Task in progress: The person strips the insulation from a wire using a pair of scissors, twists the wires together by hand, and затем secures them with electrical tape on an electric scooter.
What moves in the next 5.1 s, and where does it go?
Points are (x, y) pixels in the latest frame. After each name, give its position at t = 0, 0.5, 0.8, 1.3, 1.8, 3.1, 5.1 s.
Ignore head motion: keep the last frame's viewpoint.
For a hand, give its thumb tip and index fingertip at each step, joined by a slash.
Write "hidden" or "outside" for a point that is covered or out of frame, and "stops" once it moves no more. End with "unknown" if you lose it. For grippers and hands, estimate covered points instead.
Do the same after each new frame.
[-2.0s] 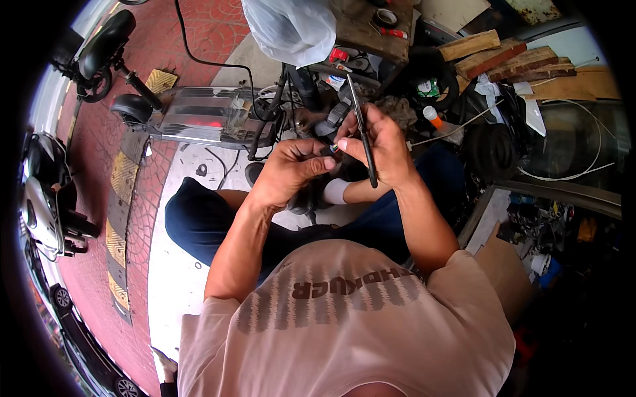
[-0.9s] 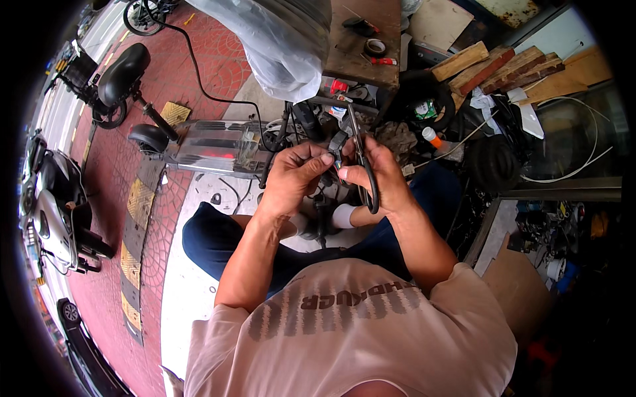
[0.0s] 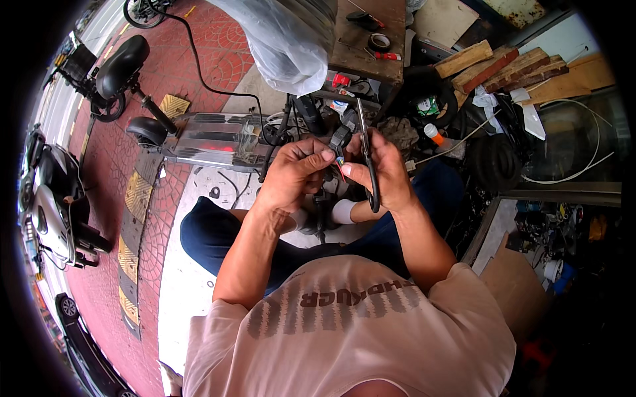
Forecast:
black-handled scissors: (369, 156) (380, 147) (367, 156) (372, 151) (369, 148) (360, 190) (343, 189)
cable with multicolored wires: (339, 161) (342, 156) (338, 176) (337, 162) (334, 159) (320, 161) (307, 157)
left hand: (330, 151)/(327, 160) (326, 156)/(326, 161) (326, 168)/(331, 174) (324, 164)/(331, 173) (322, 163)/(333, 168) (317, 170)/(326, 172) (310, 163)/(308, 162)
right hand: (345, 168)/(353, 148) (356, 157)/(361, 140) (350, 174)/(350, 151) (350, 160)/(354, 142) (349, 154)/(349, 138) (349, 208)/(353, 181) (339, 202)/(336, 163)

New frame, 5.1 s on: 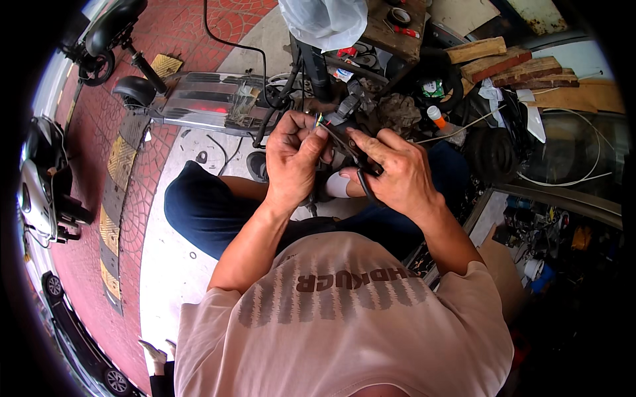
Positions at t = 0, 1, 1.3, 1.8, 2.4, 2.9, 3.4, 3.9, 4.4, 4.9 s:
left hand: (323, 129)/(320, 128) (323, 129)/(310, 133) (324, 124)/(315, 128) (306, 122)/(314, 125) (317, 130)/(321, 133) (318, 129)/(317, 131) (329, 132)/(315, 135) (325, 131)/(311, 135) (306, 126)/(307, 132) (310, 128)/(314, 136)
right hand: (349, 175)/(351, 132) (335, 183)/(342, 136) (333, 181)/(343, 135) (348, 182)/(355, 137) (351, 183)/(355, 136) (347, 184)/(353, 142) (342, 191)/(347, 145) (336, 188)/(345, 144) (348, 178)/(356, 138) (346, 188)/(349, 143)

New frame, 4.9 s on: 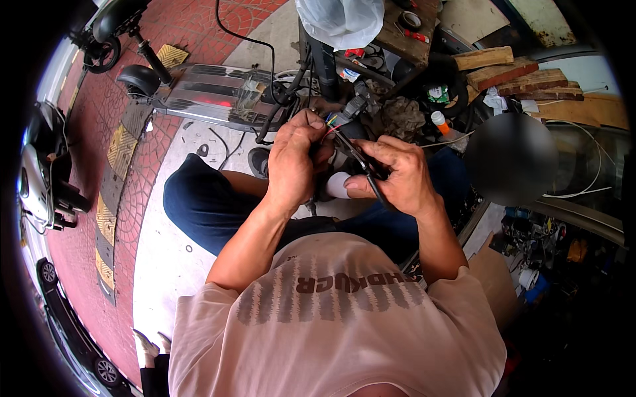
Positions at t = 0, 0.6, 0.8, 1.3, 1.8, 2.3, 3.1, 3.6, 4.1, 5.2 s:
black-handled scissors: (362, 162) (362, 164) (362, 165) (363, 166) (359, 168) (351, 170) (346, 168) (359, 168) (357, 166) (357, 173)
cable with multicolored wires: (329, 122) (330, 122) (329, 122) (327, 124) (322, 128) (316, 122) (316, 119) (327, 116) (325, 117) (324, 126)
left hand: (318, 126)/(321, 135) (321, 126)/(322, 129) (324, 129)/(324, 132) (330, 130)/(325, 131) (332, 132)/(319, 133) (323, 125)/(311, 129) (322, 120)/(308, 128) (322, 122)/(319, 127) (319, 123)/(318, 125) (333, 129)/(319, 135)
right hand: (350, 189)/(356, 143) (349, 190)/(357, 148) (350, 190)/(358, 148) (350, 191)/(358, 148) (342, 194)/(351, 152) (330, 188)/(342, 151) (324, 181)/(341, 153) (338, 187)/(346, 155) (338, 189)/(349, 149) (335, 191)/(348, 155)

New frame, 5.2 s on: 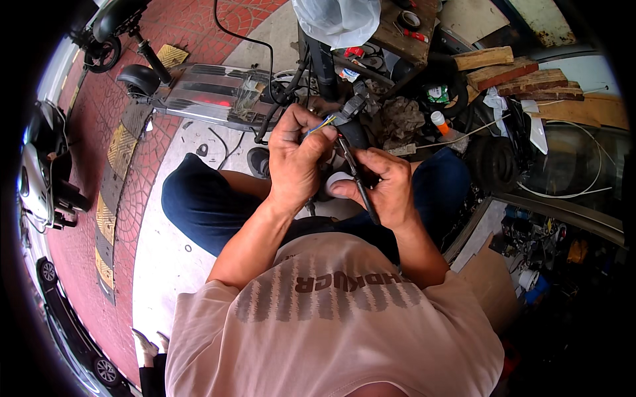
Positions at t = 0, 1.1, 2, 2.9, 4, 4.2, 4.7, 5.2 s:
black-handled scissors: (355, 172) (358, 170) (359, 169) (358, 169) (357, 176) (357, 176) (368, 175) (366, 175)
cable with multicolored wires: (321, 125) (324, 118) (326, 120) (324, 127) (320, 142) (322, 141) (328, 123) (328, 126)
left hand: (330, 128)/(316, 134) (315, 127)/(317, 133) (314, 124)/(318, 130) (319, 134)/(321, 139) (337, 141)/(322, 147) (336, 139)/(324, 145) (320, 128)/(322, 124) (319, 129)/(322, 128)
right hand: (333, 190)/(345, 155) (341, 192)/(356, 165) (344, 191)/(358, 157) (344, 191)/(358, 154) (336, 198)/(349, 164) (337, 197)/(349, 164) (346, 197)/(357, 164) (347, 194)/(354, 174)

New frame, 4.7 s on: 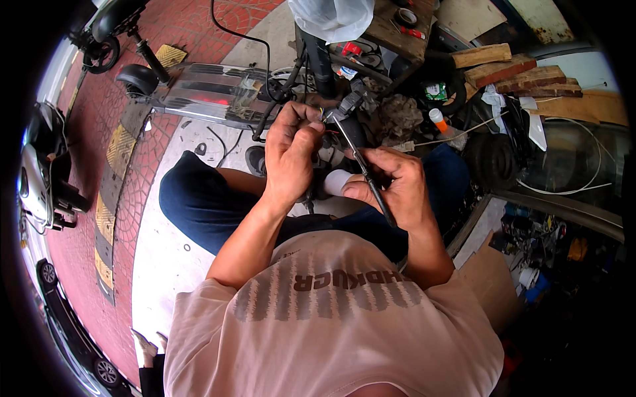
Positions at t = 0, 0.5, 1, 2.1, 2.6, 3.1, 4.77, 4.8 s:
black-handled scissors: (364, 170) (362, 169) (356, 166) (363, 159) (363, 160) (362, 162) (413, 18) (410, 15)
cable with multicolored wires: (324, 118) (324, 121) (326, 123) (332, 126) (333, 128) (332, 130) (343, 120) (344, 116)
left hand: (316, 123)/(318, 119) (315, 124)/(318, 123) (316, 123)/(320, 122) (332, 131)/(327, 133) (334, 134)/(328, 135) (335, 138)/(326, 135) (333, 111)/(342, 108) (333, 108)/(341, 105)
right hand: (343, 191)/(353, 158) (343, 189)/(350, 169) (339, 187)/(351, 162) (348, 183)/(363, 144) (350, 184)/(363, 147) (348, 187)/(358, 153) (425, 31)/(420, 14) (422, 25)/(415, 9)

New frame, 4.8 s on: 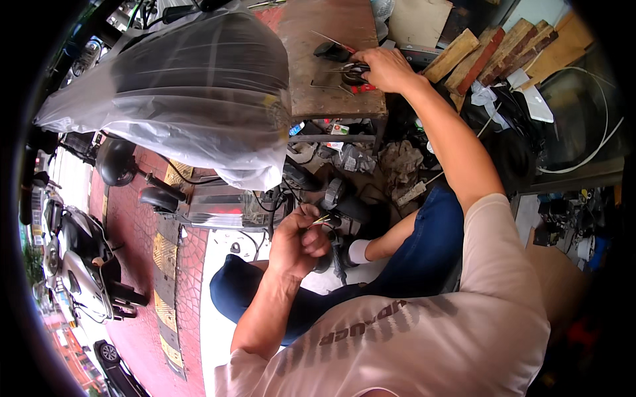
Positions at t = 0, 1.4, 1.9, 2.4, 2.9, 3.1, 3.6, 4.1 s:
black-handled scissors: (350, 70) (262, 124) stops
cable with multicolored wires: (320, 220) (311, 200) (310, 195) (313, 193) (331, 212) (332, 217) (337, 221) (337, 222)
left hand: (309, 217)/(314, 211) (300, 200)/(310, 186) (300, 200)/(306, 182) (303, 197)/(314, 186) (319, 215)/(324, 217) (318, 217)/(323, 223) (324, 222)/(325, 224) (325, 221)/(326, 227)
right hand: (370, 71)/(355, 56) (330, 230)/(330, 223) (323, 230)/(324, 222) (338, 221)/(340, 221) (345, 191)/(343, 189) (343, 194)/(341, 193) (345, 198)/(341, 196) (345, 201)/(342, 199)

